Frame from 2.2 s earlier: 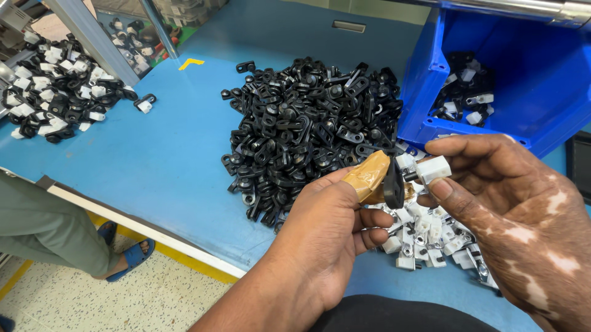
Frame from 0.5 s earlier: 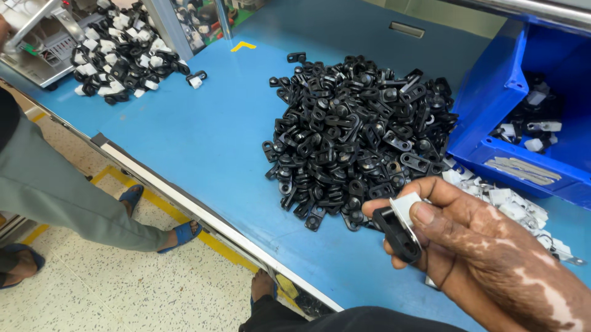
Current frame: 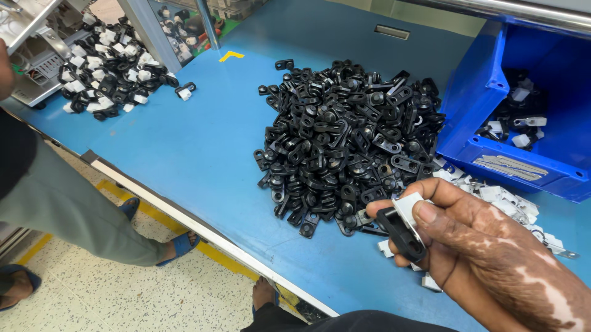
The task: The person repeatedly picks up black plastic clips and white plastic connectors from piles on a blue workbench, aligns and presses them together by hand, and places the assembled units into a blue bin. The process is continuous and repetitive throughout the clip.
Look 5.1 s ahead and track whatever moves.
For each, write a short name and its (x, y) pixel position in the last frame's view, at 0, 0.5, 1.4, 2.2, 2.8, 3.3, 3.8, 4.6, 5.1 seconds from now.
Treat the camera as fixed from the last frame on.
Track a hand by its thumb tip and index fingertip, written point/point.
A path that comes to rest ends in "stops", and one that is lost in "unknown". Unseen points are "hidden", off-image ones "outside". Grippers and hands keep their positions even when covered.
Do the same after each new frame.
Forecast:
black plastic clip: (401, 234) (405, 236) (436, 245) (477, 248) (533, 234) outside outside outside outside
white plastic connector: (409, 207) (414, 210) (454, 225) (525, 240) outside outside outside outside outside
right hand: (415, 199)/(400, 211) (424, 203)/(408, 209) (462, 230)/(442, 215) (529, 253)/(522, 220) outside outside outside outside outside

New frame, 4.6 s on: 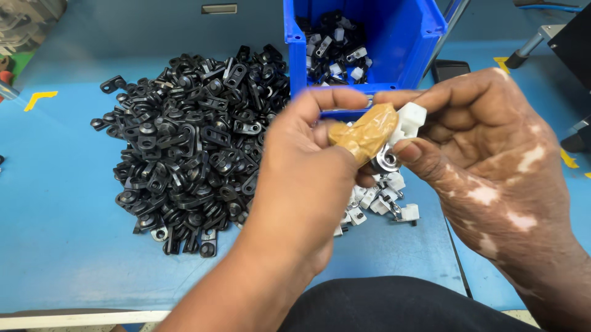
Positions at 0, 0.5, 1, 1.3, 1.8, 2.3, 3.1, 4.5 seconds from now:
black plastic clip: (381, 159) (392, 130) (442, 139) (493, 171) hidden hidden hidden (408, 158)
white plastic connector: (409, 121) (429, 111) (495, 113) (526, 146) (566, 250) (441, 225) (446, 164) (414, 193)
left hand: (380, 124)/(383, 79) (374, 124)/(369, 97) (404, 135)/(398, 109) (438, 191)/(440, 142) (473, 270)/(440, 215) (374, 229)/(352, 187) (385, 181)/(365, 145) (386, 149)/(387, 111)
right hand: (405, 149)/(428, 105) (412, 138)/(453, 90) (463, 136)/(506, 78) (497, 176)/(511, 118) (513, 264)/(529, 228) (403, 245)/(413, 214) (410, 190)/(417, 158) (385, 218)/(439, 162)

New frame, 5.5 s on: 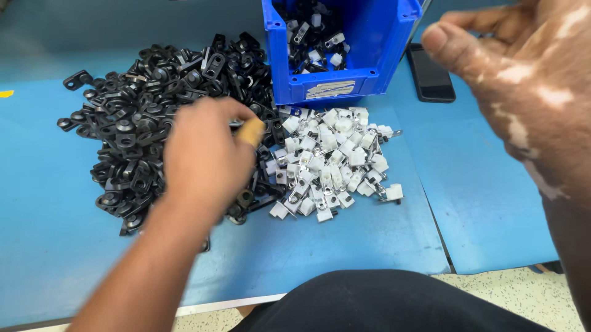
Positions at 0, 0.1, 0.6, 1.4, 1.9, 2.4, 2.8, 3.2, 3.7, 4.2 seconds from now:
black plastic clip: hidden hidden (236, 102) (309, 267) (256, 279) (206, 257) (232, 248) (248, 246) (253, 246) (250, 230)
white plastic connector: (393, 192) (393, 192) (395, 209) (387, 174) (342, 223) (287, 183) (295, 181) (302, 183) (309, 185) (305, 167)
left hand: (257, 131)/(248, 122) (237, 111)/(228, 99) (222, 87)/(222, 79) (279, 293)/(303, 268) (243, 273)/(257, 248) (173, 256)/(195, 228) (200, 244)/(219, 227) (217, 240)/(239, 227) (233, 262)/(241, 225) (219, 231)/(247, 221)
right hand: (435, 41)/(450, 8) (415, 102)/(432, 66) (386, 215)/(398, 207) (387, 172)/(383, 162) (309, 266)/(288, 244) (250, 222)/(246, 203) (259, 218)/(258, 198) (270, 219)/(268, 198) (283, 228)/(277, 203) (285, 213)/(276, 183)

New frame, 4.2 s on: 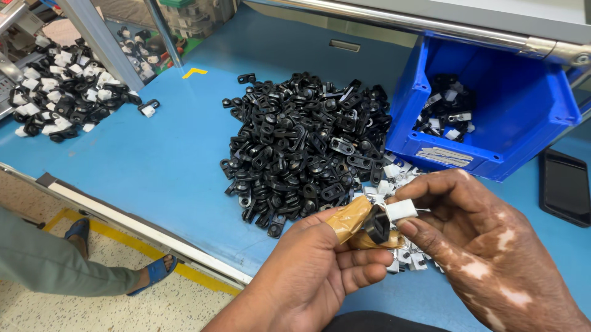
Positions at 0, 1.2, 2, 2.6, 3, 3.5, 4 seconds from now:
black plastic clip: (377, 225) (350, 222) (385, 170) (370, 197) (376, 220) (425, 215) (422, 192)
white plastic connector: (401, 210) (371, 222) (406, 165) (380, 176) (396, 195) (447, 204) (445, 177)
left hand: (354, 214)/(375, 218) (331, 222)/(351, 223) (386, 191)/(394, 153) (353, 193)/(353, 170) (370, 197)/(367, 188) (397, 201)/(400, 201) (170, 146)/(178, 125)
right hand: (409, 227)/(409, 201) (383, 237)/(368, 213) (405, 183)/(401, 171) (389, 202)/(390, 172) (400, 219)/(403, 191) (445, 225)/(454, 199) (442, 196)/(454, 167)

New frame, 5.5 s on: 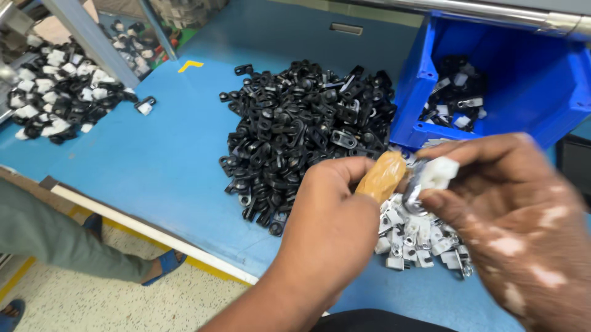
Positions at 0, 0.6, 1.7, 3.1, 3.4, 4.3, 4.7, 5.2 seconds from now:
black plastic clip: (413, 187) (465, 205) hidden (549, 189) (573, 196) hidden hidden hidden
white plastic connector: (438, 173) (506, 194) (544, 202) (535, 220) (555, 222) hidden hidden hidden
white plastic connector: hidden hidden hidden hidden hidden (541, 235) (516, 224) (495, 211)
left hand: (377, 199)/(405, 186) (425, 212)/(444, 211) (472, 207)/(483, 203) (532, 169)/(529, 183) (525, 199)/(538, 197) (381, 155)/(384, 146) (392, 135)/(386, 126) (424, 232)/(427, 217)
right hand: (430, 196)/(454, 157) (482, 214)/(533, 172) (504, 197)/(516, 185) (519, 240)/(560, 210) (530, 241)/(579, 215) outside (496, 231)/(508, 223) (483, 222)/(486, 210)

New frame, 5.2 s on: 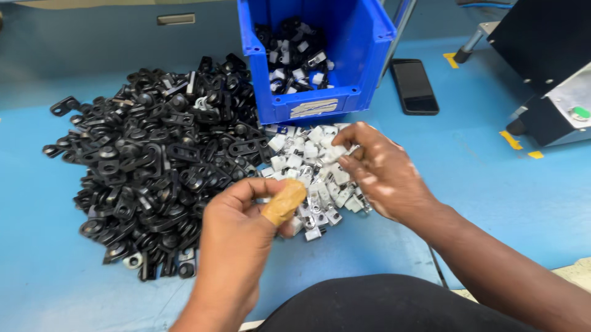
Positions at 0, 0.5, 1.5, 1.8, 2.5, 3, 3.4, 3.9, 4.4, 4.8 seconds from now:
black plastic clip: hidden (351, 188) (370, 173) (352, 169) (379, 138) (391, 173) (412, 134) (405, 142) (398, 110) hidden
white plastic connector: (338, 152) (402, 283) (416, 154) (398, 153) (401, 123) (427, 134) (470, 113) (466, 134) (440, 120) (434, 148)
left hand: (288, 205)/(288, 189) (337, 179)/(347, 179) (339, 158)/(369, 165) (328, 169)/(357, 163) (360, 162)/(368, 115) (383, 146)/(384, 117) (387, 129)/(380, 107) (403, 115)/(387, 104) (390, 86)/(378, 40) (419, 112)/(409, 63)
right hand: (338, 164)/(337, 152) (422, 299)/(390, 274) (413, 176)/(415, 144) (404, 170)/(400, 141) (399, 139)/(396, 109) (412, 161)/(432, 123) (426, 138)/(463, 97) (404, 137)/(422, 123) (406, 148)/(424, 110) (402, 166)/(448, 121)

